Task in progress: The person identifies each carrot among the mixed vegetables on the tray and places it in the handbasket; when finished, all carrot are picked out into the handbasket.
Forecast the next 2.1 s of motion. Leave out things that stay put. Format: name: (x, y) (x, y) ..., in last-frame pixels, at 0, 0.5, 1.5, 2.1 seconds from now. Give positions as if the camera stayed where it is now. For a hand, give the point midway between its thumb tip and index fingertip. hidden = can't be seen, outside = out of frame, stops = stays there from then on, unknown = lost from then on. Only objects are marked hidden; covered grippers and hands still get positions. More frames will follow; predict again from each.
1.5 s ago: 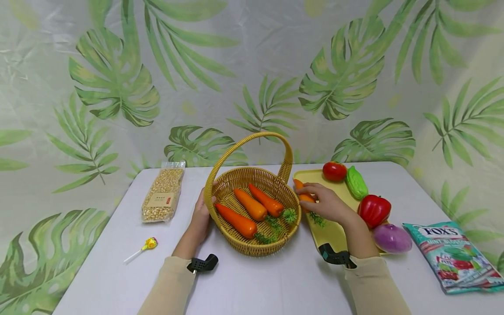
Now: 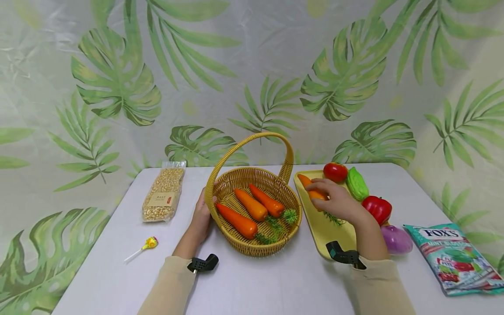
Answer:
orange carrot with green leaves: (313, 190) (312, 193) (257, 213) (248, 220)
right hand: (312, 194) (313, 196) (268, 215) (264, 221)

